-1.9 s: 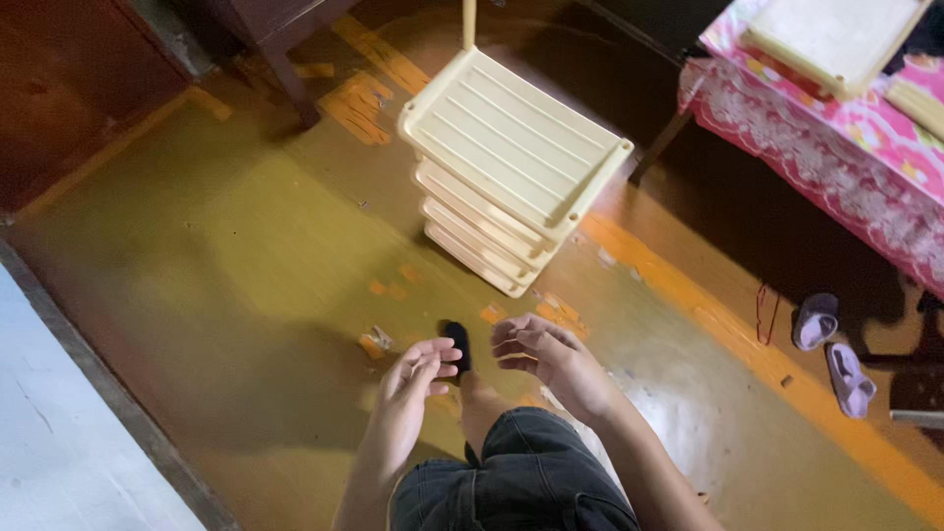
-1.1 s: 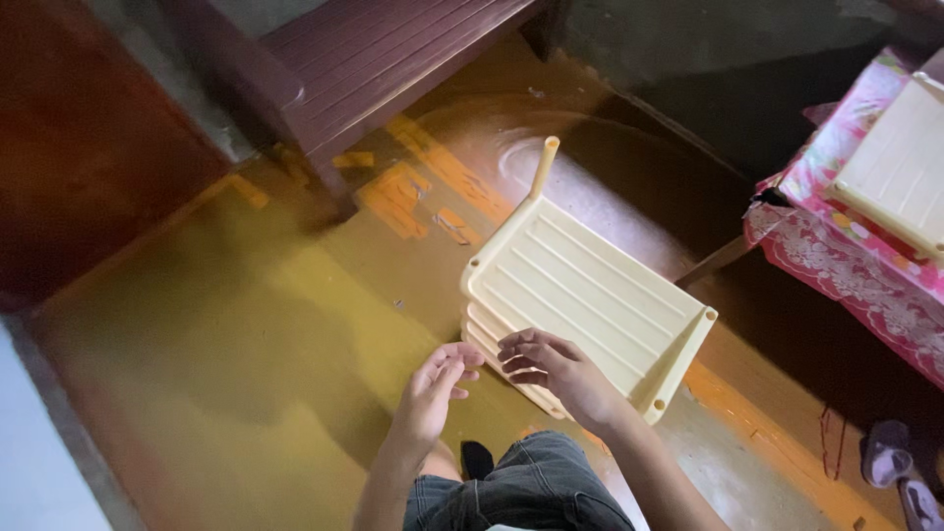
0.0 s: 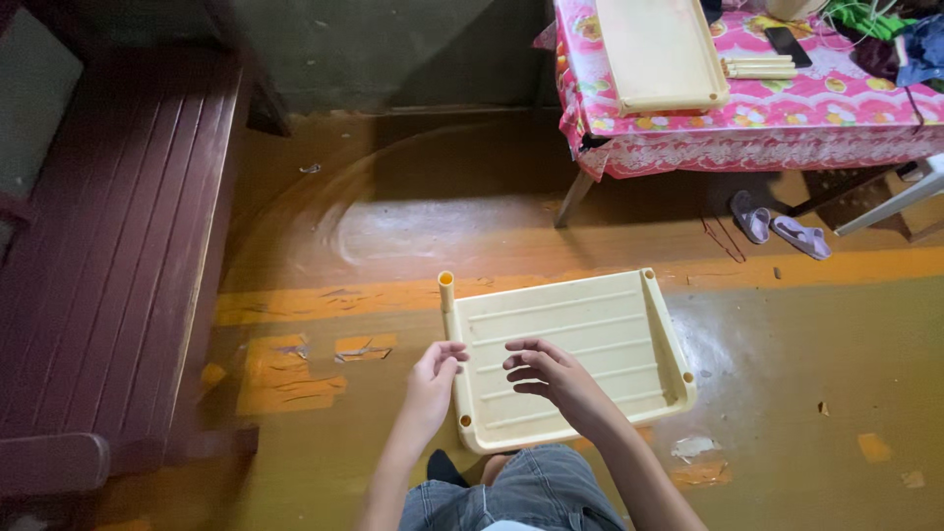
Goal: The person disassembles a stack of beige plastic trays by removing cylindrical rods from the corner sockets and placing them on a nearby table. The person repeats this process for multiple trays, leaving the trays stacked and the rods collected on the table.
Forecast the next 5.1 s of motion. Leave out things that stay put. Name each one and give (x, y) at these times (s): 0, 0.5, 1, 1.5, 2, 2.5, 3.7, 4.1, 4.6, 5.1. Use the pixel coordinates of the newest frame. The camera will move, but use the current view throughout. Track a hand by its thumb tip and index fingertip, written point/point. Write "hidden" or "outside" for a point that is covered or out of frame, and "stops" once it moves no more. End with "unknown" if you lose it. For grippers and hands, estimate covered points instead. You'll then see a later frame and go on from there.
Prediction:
beige plastic tiered tray rack: (569, 357) (569, 357) (542, 333) (505, 330) (495, 306) stops
beige cylindrical rod: (447, 296) (447, 296) (442, 277) (392, 312) (378, 329) (380, 327) (387, 316) (385, 317) (384, 310) (378, 309)
left hand: (454, 355)/(464, 347) (438, 291)/(429, 275) (433, 267)/(434, 254) (376, 299)/(375, 284) (363, 317)/(358, 304) (363, 338)/(362, 311) (345, 317)/(355, 303) (346, 322)/(355, 305) (344, 327)/(351, 310) (349, 331)/(352, 316)
right hand: (528, 354)/(509, 349) (516, 313)/(501, 312) (472, 322)/(459, 318) (428, 326)/(416, 324) (417, 327)/(409, 329) (346, 316)/(376, 313) (345, 308)/(377, 307) (342, 310)/(362, 298) (347, 293)/(373, 303) (331, 304)/(352, 292)

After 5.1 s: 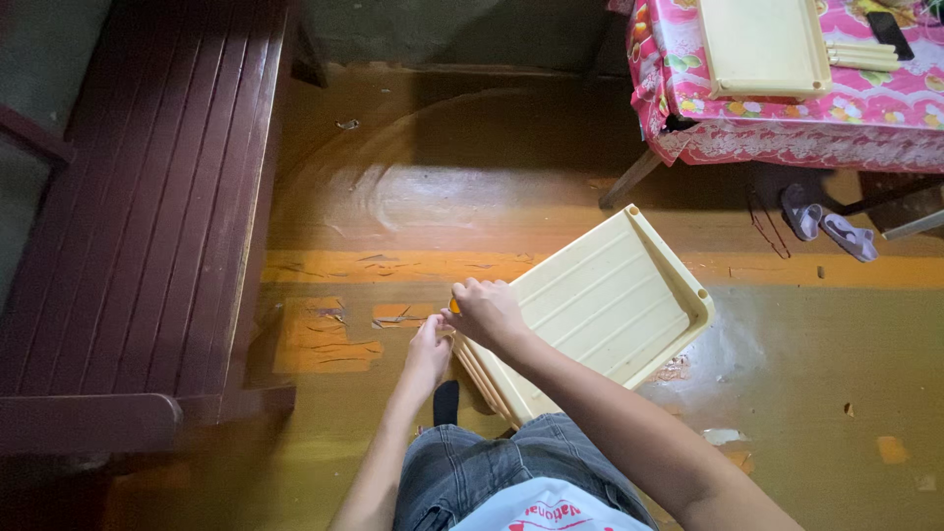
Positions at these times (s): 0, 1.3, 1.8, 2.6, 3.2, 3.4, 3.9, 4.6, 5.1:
beige cylindrical rod: (456, 307) (511, 325) (505, 332) (639, 401) (748, 444) (764, 422) (808, 331) (851, 240) (932, 196)
left hand: (445, 336)/(445, 320) (435, 314)/(444, 301) (427, 311)/(443, 300) (566, 376)/(572, 363) (671, 411)/(675, 403) (692, 385)/(694, 380) (744, 292)/(745, 289) (792, 217)/(786, 218) (876, 180)/(870, 179)
right hand: (443, 314)/(465, 302) (592, 323)/(581, 347) (587, 342)/(573, 363) (723, 418)/(700, 435) (840, 474)/(808, 488) (853, 456)/(822, 469) (887, 364)/(859, 380) (927, 258)/(903, 273) outside

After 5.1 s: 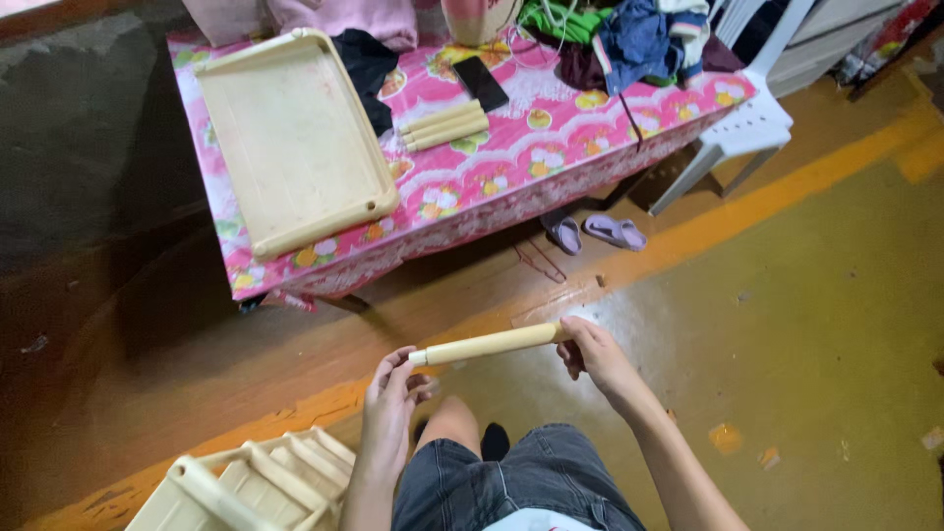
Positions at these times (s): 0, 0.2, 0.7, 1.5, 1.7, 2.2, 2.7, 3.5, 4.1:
beige cylindrical rod: (488, 344) (500, 290) (477, 150) (485, 119) (476, 117) (445, 107) (445, 117) (445, 114) (451, 104)
left hand: (404, 362)/(414, 349) (420, 312)/(428, 304) (410, 172)/(412, 169) (426, 157)/(427, 162) (421, 152)/(423, 161) (410, 142)/(400, 145) (411, 155)/(404, 159) (417, 157)/(397, 156) (417, 140)/(413, 139)
right hand: (568, 319)/(561, 343) (577, 276)/(566, 296) (549, 162)/(537, 181) (533, 118)/(538, 122) (527, 123)/(525, 120) (488, 116)/(488, 114) (486, 120)/(485, 121) (489, 126)/(494, 124) (490, 101)/(485, 104)

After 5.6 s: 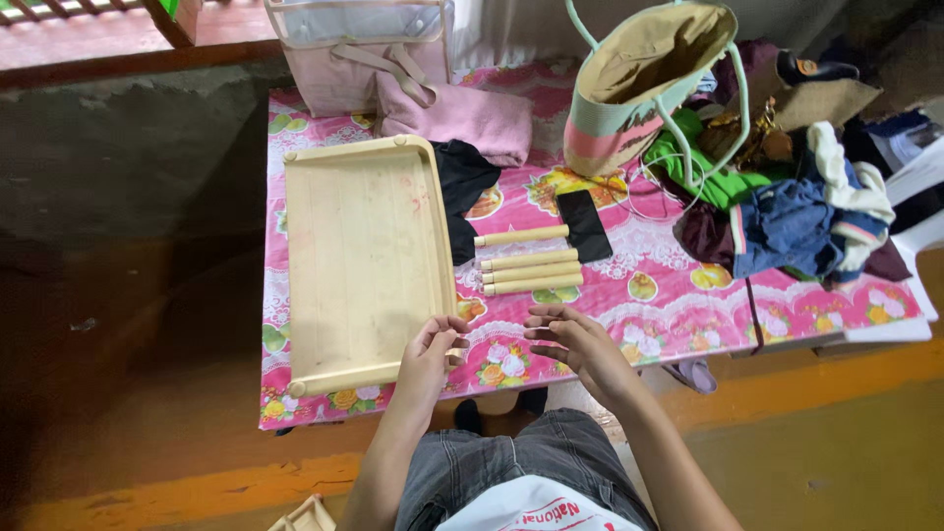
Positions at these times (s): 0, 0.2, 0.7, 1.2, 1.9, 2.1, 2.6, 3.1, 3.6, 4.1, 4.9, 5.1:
beige plastic tiered tray rack: (302, 518) (302, 518) (302, 518) (302, 518) (302, 518) (302, 518) (302, 518) (302, 518) (302, 518) (302, 518) outside outside
left hand: (451, 332)/(464, 330) (445, 334)/(461, 334) (474, 372)/(489, 367) (527, 493)/(542, 486) outside outside outside outside outside outside outside outside
right hand: (556, 326)/(535, 312) (554, 335)/(531, 320) (593, 374)/(566, 357) (652, 483)/(619, 463) outside outside outside outside outside outside outside outside

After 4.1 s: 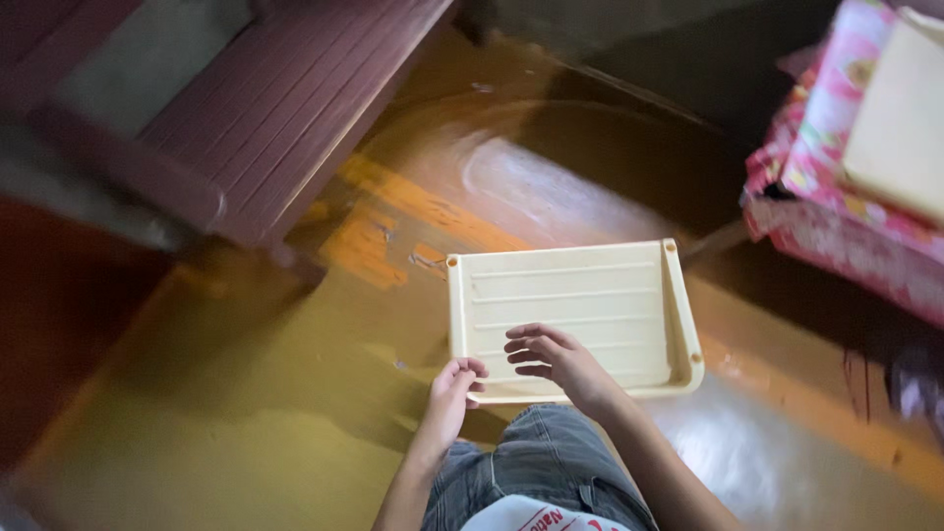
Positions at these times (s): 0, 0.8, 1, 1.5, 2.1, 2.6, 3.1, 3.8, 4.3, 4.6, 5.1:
beige plastic tiered tray rack: (569, 322) (544, 281) (533, 283) (501, 289) (488, 292) (493, 287) (505, 282) (508, 276) (499, 268) (507, 276) (510, 272)
left hand: (470, 369)/(483, 367) (460, 357)/(469, 363) (476, 364)/(485, 372) (530, 368)/(534, 369) (508, 359)/(500, 359) (498, 367)/(499, 353) (466, 344)/(470, 331) (495, 370)/(495, 359) (496, 374)/(494, 367) (506, 366)/(504, 360) (557, 372)/(556, 370)
right hand: (530, 338)/(509, 336) (535, 372)/(520, 360) (568, 384)/(552, 372) (634, 385)/(627, 386) (628, 342)/(638, 327) (619, 350)/(628, 343) (573, 412)/(572, 405) (576, 386)/(585, 382) (575, 376)/(584, 369) (583, 388)/(591, 378) (591, 382)/(594, 375)

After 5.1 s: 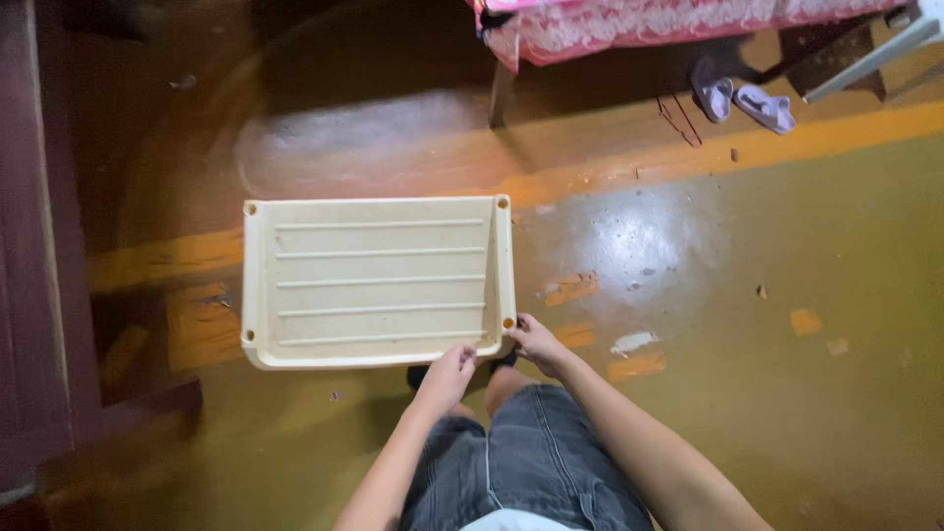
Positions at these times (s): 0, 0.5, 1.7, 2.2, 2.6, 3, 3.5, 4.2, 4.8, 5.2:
beige plastic tiered tray rack: (379, 280) (375, 286) (365, 284) (363, 287) (368, 288) (368, 294) (354, 281) (343, 272) (337, 274) (347, 281)
left hand: (472, 359)/(472, 354) (510, 350)/(494, 339) (513, 337)/(490, 336) (513, 341)/(488, 338) (516, 333)/(491, 330) (517, 330)/(492, 324) (498, 322)/(470, 318) (480, 312)/(447, 299) (471, 321)/(442, 305) (492, 321)/(454, 303)
right hand: (509, 331)/(509, 318) (527, 349)/(505, 332) (479, 328)/(471, 330) (481, 324)/(471, 326) (507, 324)/(494, 318) (508, 343)/(497, 334) (490, 340)/(484, 328) (475, 330)/(468, 311) (479, 339)/(464, 321) (481, 334)/(480, 324)

